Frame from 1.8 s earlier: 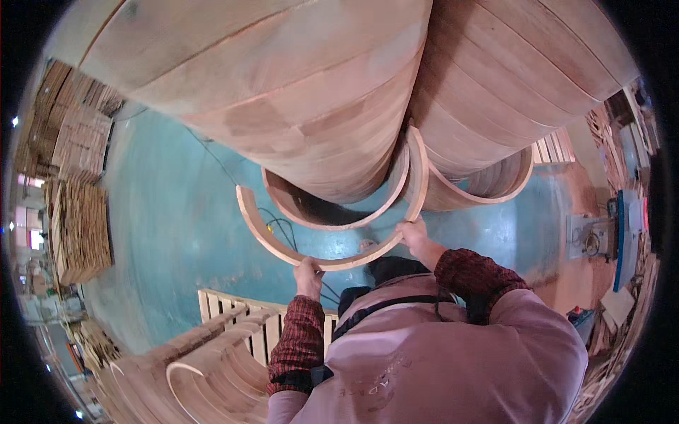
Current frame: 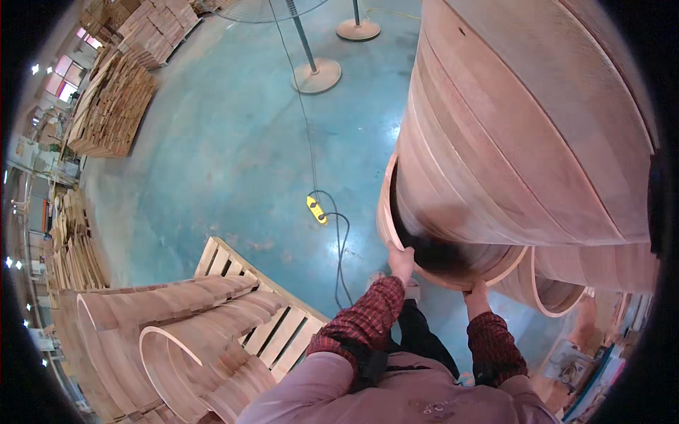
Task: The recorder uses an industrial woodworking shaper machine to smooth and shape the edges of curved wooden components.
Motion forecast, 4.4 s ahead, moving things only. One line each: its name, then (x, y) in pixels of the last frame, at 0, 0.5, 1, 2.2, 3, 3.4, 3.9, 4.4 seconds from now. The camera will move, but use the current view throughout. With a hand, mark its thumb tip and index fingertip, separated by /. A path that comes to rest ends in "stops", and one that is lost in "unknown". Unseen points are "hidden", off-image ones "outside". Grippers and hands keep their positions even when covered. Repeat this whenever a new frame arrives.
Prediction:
curved wooden arc piece: (428, 277) (444, 281) (447, 280) (442, 285) (429, 277) (425, 272) hidden hidden
left hand: (408, 248)/(399, 241) (412, 247)/(401, 241) (413, 248)/(395, 238) (412, 249)/(393, 238) (408, 244)/(396, 233) (435, 307)/(420, 298) (462, 326)/(459, 317) (508, 334)/(507, 330)
right hand: (477, 274)/(473, 271) (480, 278)/(481, 273) (485, 278)/(483, 274) (485, 282)/(486, 277) (475, 281)/(472, 279) (452, 369)/(452, 366) (430, 403)/(426, 400) (389, 377)/(390, 375)

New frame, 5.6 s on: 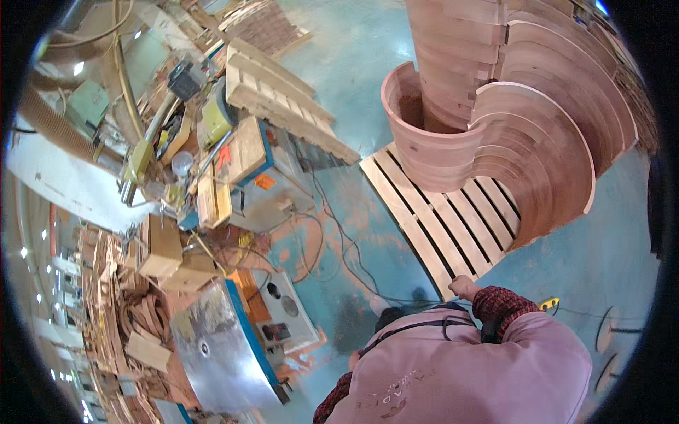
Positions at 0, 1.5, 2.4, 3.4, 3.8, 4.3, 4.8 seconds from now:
curved wooden arc piece: (406, 128) (400, 129) (298, 341) (271, 374) (259, 399) (272, 412) (266, 400)
left hand: (368, 348)/(363, 350) (348, 312)/(350, 319) (370, 393)/(374, 392) (240, 420)/(238, 422) (203, 391)/(202, 388) (212, 377)/(211, 372) (208, 365)/(207, 359)
right hand: (450, 287)/(453, 291) (447, 150)/(447, 151) (318, 272)/(318, 272) (240, 336)/(246, 320) (264, 355)/(265, 337) (304, 378)/(310, 363) (297, 367)/(310, 350)

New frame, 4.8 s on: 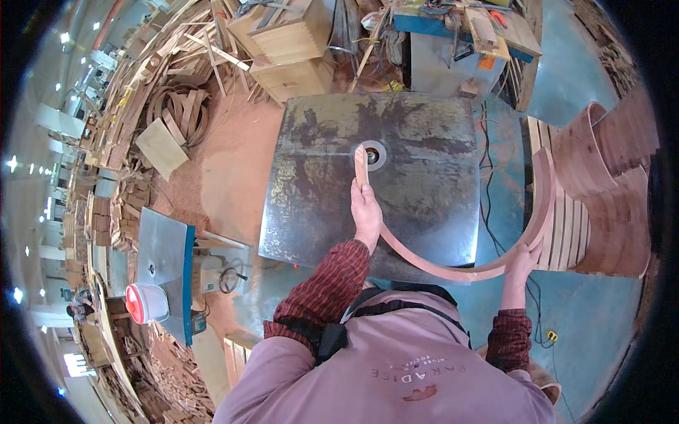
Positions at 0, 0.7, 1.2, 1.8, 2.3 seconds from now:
curved wooden arc piece: (469, 275) (481, 256) (489, 232) (478, 205) (454, 173)
left hand: (365, 185)/(357, 177) (368, 166)/(363, 155) (370, 142)/(361, 137) (358, 113)/(356, 114) (336, 97)/(333, 100)
right hand: (523, 244)/(538, 232) (526, 229)/(540, 225) (524, 204)/(539, 201) (510, 185)/(526, 186) (491, 153)/(508, 156)

